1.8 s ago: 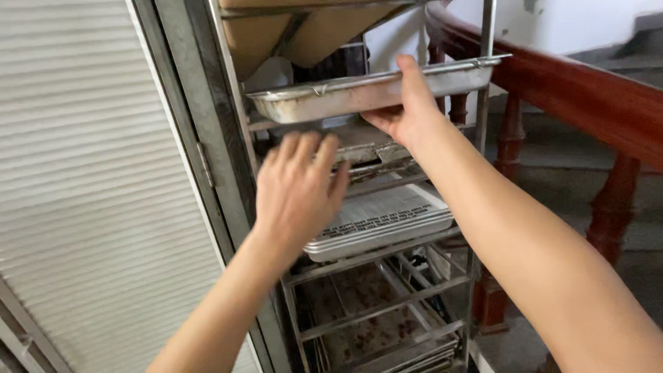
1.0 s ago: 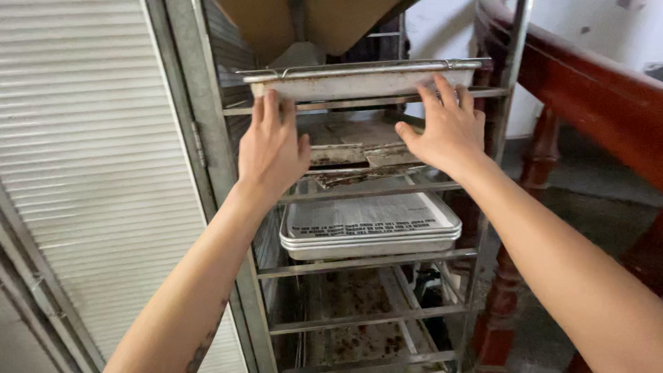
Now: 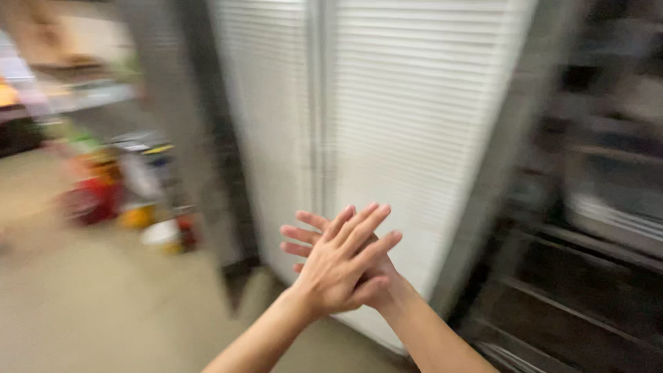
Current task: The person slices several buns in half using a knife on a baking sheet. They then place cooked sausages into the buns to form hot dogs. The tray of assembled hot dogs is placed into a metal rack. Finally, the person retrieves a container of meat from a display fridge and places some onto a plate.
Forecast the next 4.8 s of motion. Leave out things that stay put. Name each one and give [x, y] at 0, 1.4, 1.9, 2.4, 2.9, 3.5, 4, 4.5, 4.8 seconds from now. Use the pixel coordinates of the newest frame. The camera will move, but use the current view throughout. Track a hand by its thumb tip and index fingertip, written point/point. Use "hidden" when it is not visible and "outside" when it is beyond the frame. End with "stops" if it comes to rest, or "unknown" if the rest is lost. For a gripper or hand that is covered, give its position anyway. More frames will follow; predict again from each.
white round plate: hidden hidden hidden hidden [107, 22] [107, 22] [140, 29] [92, 21] [24, 32]
left hand: [388, 280]/[397, 234] outside outside outside outside [36, 54]/[46, 59] [34, 51]/[44, 58] [29, 49]/[38, 53] outside/[1, 62]
right hand: [360, 206]/[299, 218] outside [24, 153]/[25, 157] [36, 118]/[39, 122] [90, 72]/[100, 73] [165, 41]/[169, 45] [188, 47]/[190, 48] [155, 44]/[160, 42] [93, 54]/[97, 56]

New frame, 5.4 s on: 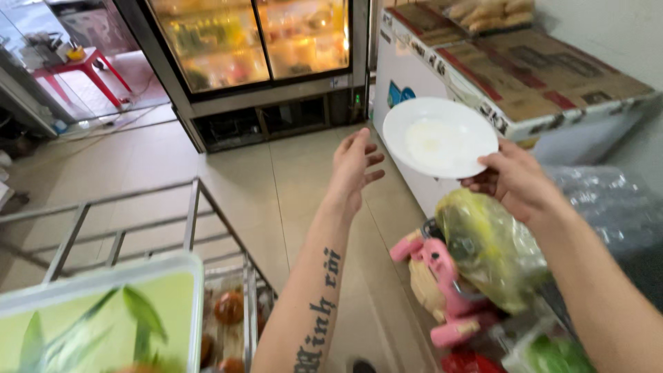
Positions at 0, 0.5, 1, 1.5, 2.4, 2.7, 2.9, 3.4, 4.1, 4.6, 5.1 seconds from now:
white round plate: [440, 137] [450, 71] [472, 67] [472, 73] hidden hidden hidden hidden hidden hidden hidden
sliding glass fridge door: [304, 36] [304, 36] [304, 36] [304, 36] [304, 36] outside outside outside outside stops
left hand: [364, 132]/[365, 134] [358, 78]/[367, 86] [334, 43]/[341, 49] [382, 25]/[387, 33] outside outside outside outside outside outside outside
right hand: [481, 157]/[471, 145] [490, 112]/[487, 106] [499, 121]/[504, 120] [491, 127]/[499, 128] outside outside outside outside outside outside outside

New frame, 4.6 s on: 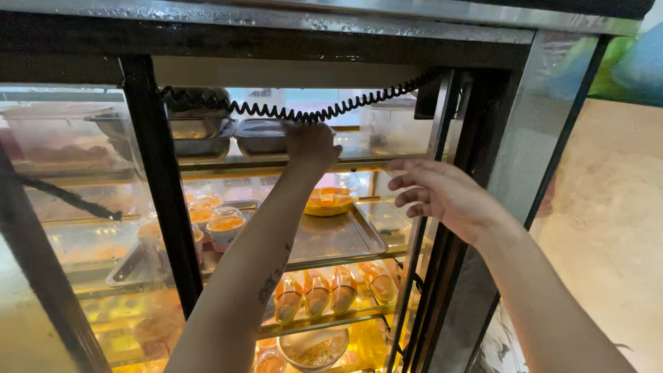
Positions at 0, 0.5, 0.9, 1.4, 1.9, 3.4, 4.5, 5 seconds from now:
sliding glass fridge door: [67, 228] [67, 228] [67, 228] [67, 228] [120, 318] outside hidden hidden
translucent plastic meat container: [393, 130] [400, 126] [398, 132] [370, 173] [437, 260] outside hidden hidden
pale blue plastic lid: hidden hidden [396, 102] [360, 129] [432, 232] outside hidden hidden
left hand: [340, 146]/[323, 145] [378, 102]/[378, 103] [354, 124]/[367, 105] [335, 181]/[339, 152] [231, 301]/[209, 274] [576, 359]/[565, 296] unknown
right hand: [409, 170]/[391, 169] [434, 173]/[419, 173] [420, 146]/[414, 152] [391, 137]/[367, 154] [502, 276]/[462, 251] outside unknown

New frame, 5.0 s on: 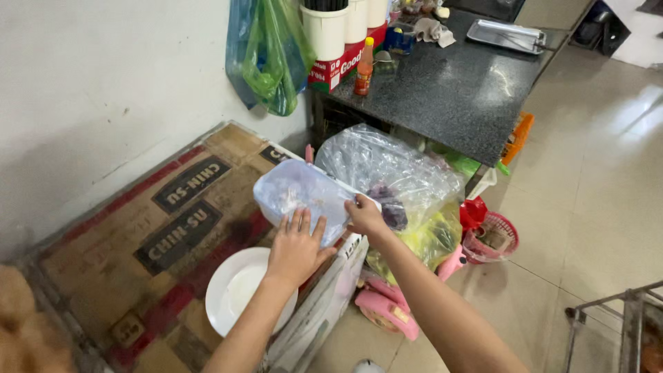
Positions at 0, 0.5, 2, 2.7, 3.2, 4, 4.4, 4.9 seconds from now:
translucent plastic meat container: [307, 207] [303, 217] [258, 243] stops
pale blue plastic lid: [306, 196] [273, 187] [121, 278] [121, 278] [121, 278] [121, 278] [121, 278] [154, 259]
brown meat patty: hidden hidden hidden [235, 235] [184, 337] [179, 348] [159, 351] [182, 338]
brown meat patty: hidden hidden hidden [240, 231] [193, 329] [206, 331] stops
left hand: [334, 249]/[321, 217] [297, 208]/[287, 211] [227, 242]/[200, 220] [158, 311]/[128, 294] [205, 355]/[183, 344] [195, 346]/[189, 338] [168, 346]/[154, 337] [125, 296]/[119, 314]
right hand: [347, 202]/[353, 197] [336, 195]/[328, 201] [285, 275]/[279, 259] [248, 247]/[258, 225] [206, 335]/[216, 311] [218, 322]/[221, 309] [214, 315]/[220, 297] [297, 197]/[305, 183]

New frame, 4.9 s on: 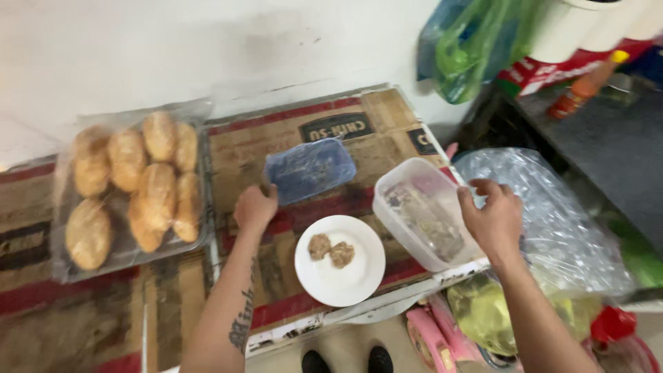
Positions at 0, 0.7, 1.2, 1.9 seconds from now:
translucent plastic meat container: [427, 213] [404, 176] [391, 178] [396, 175]
pale blue plastic lid: [310, 170] [318, 167] [401, 162] [392, 164]
left hand: [274, 184]/[261, 193] [283, 171]/[276, 172] [378, 209]/[398, 190] [390, 207]/[391, 193]
right hand: [461, 192]/[474, 184] [434, 201]/[433, 191] [435, 188]/[423, 195] [413, 185]/[416, 200]

